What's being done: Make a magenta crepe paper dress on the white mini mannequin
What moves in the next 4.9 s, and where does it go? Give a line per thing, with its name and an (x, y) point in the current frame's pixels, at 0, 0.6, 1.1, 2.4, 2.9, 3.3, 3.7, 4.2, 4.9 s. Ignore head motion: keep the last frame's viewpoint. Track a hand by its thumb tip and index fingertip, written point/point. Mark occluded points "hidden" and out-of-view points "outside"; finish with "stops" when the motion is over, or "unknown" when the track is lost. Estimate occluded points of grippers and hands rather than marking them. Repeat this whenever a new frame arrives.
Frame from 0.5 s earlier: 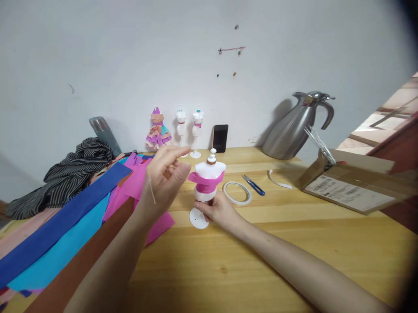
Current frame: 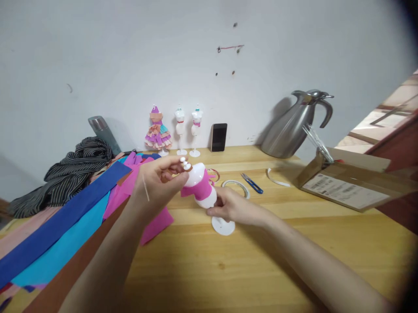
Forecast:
white mini mannequin with magenta paper bodice: (202, 187) (218, 214) (220, 215) (207, 206) (194, 195) (199, 183) (202, 159) (211, 166) (210, 164)
small magenta crepe paper piece: (157, 225) (157, 225) (157, 225) (157, 225) (157, 225) (157, 225) (157, 228) (186, 246) (182, 210)
left hand: (190, 173)/(190, 162) (198, 203)/(198, 199) (201, 201)/(199, 187) (190, 195)/(188, 183) (177, 182)/(175, 174) (158, 169)/(158, 169) (164, 218)/(159, 217) (191, 223)/(185, 225) (191, 199)/(189, 194)
right hand: (208, 212)/(211, 208) (230, 194)/(212, 192) (220, 205)/(200, 202) (248, 232)/(255, 234) (229, 230)/(232, 232) (231, 212)/(236, 216) (212, 201)/(216, 206) (204, 198)/(206, 202) (200, 196)/(198, 196)

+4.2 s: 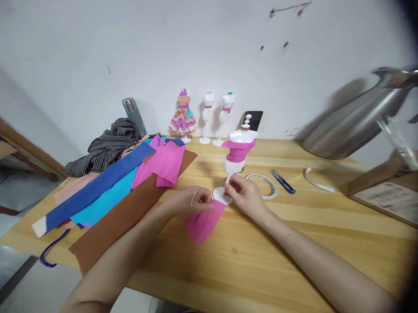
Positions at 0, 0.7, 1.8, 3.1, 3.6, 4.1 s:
small magenta crepe paper piece: (205, 222) (204, 190) (234, 189) (171, 173) hidden hidden
folded magenta crepe paper pieces: (167, 163) (167, 163) (167, 163) (168, 156) (179, 163) (173, 152)
left hand: (210, 205)/(204, 205) (212, 183)/(211, 178) (237, 185)/(228, 180) (176, 163)/(175, 163) (182, 168)/(186, 161) (169, 160)/(171, 158)
right hand: (226, 184)/(227, 189) (222, 182)/(219, 181) (232, 183)/(231, 183) (217, 204)/(221, 219) (213, 207)/(218, 221) (211, 211)/(217, 224)

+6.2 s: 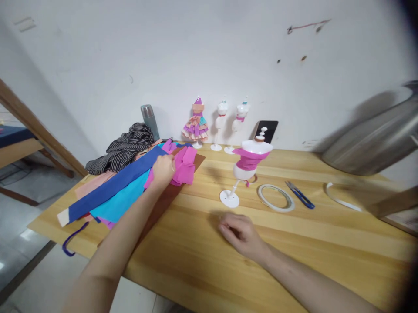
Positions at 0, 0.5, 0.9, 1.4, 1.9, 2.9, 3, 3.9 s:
folded magenta crepe paper pieces: (185, 166) (185, 166) (185, 166) (185, 166) (185, 166) (185, 166) (185, 166) (194, 160)
dark blue crepe paper strip: (118, 183) (96, 196) (122, 195) (152, 193) (163, 187) (146, 193) (146, 192) (148, 203)
brown crepe paper strip: (155, 211) (155, 211) (155, 211) (155, 211) (155, 211) (155, 211) (155, 211) (109, 254)
turquoise crepe paper sheet: (121, 202) (147, 158) (137, 172) (122, 191) stops
long magenta crepe paper sheet: (150, 178) (150, 178) (150, 178) (150, 178) (150, 178) (150, 178) (150, 178) (162, 166)
left hand: (172, 161)/(172, 161) (141, 153)/(140, 155) unknown

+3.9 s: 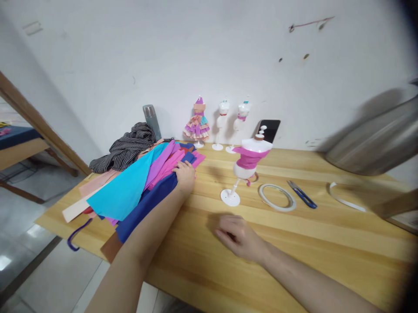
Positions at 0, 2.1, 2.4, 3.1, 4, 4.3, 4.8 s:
folded magenta crepe paper pieces: (195, 159) (177, 160) (177, 160) hidden hidden hidden hidden
dark blue crepe paper strip: (149, 202) (152, 182) (155, 180) hidden hidden hidden hidden
brown crepe paper strip: (111, 248) (95, 227) (95, 227) hidden hidden hidden hidden
turquoise crepe paper sheet: (124, 189) (109, 192) (114, 194) (136, 204) (142, 178) (142, 178) (128, 185)
long magenta crepe paper sheet: (163, 164) (159, 150) (161, 150) hidden hidden hidden hidden
cream crepe paper strip: (75, 210) (75, 210) (84, 209) (130, 201) (129, 219) (150, 202) (150, 202)
peach crepe paper strip: hidden hidden hidden hidden (151, 183) (149, 184) (165, 167)
left hand: (190, 169)/(185, 162) (160, 165)/(149, 148) (162, 164)/(152, 154) (171, 164)/(166, 157) (180, 169)/(181, 163) (178, 167)/(180, 166) (160, 157)/(159, 159)

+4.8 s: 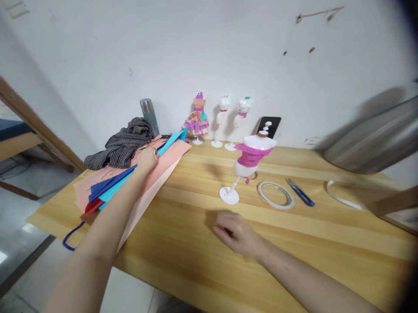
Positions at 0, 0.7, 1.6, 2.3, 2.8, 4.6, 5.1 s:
turquoise crepe paper sheet: (124, 183) (119, 189) (154, 158) (153, 171) stops
cream crepe paper strip: (147, 198) (147, 198) (147, 198) (147, 198) (147, 198) (114, 165) (110, 182)
peach crepe paper strip: (160, 167) (160, 167) (160, 167) (169, 156) (159, 155) (155, 144) (151, 149)
second dark blue crepe paper strip: (111, 183) (111, 183) (104, 185) (102, 180) stops
left hand: (158, 154)/(157, 155) (162, 156)/(157, 149) (151, 149)/(149, 150) (167, 161)/(167, 163) (162, 154)/(161, 155) (155, 150)/(156, 145) (143, 152)/(139, 152)

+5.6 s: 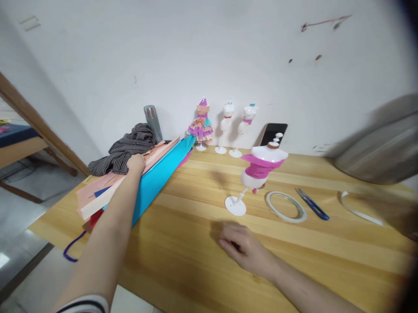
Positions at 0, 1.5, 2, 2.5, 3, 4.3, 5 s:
cream crepe paper strip: (111, 192) (96, 211) stops
peach crepe paper sheet: (98, 187) (106, 190) (105, 191) (114, 191) (140, 190) hidden (165, 231)
left hand: (146, 160)/(141, 160) (153, 158)/(149, 156) (146, 156)/(144, 158) (163, 158)/(161, 160) (181, 180)/(177, 175) unknown

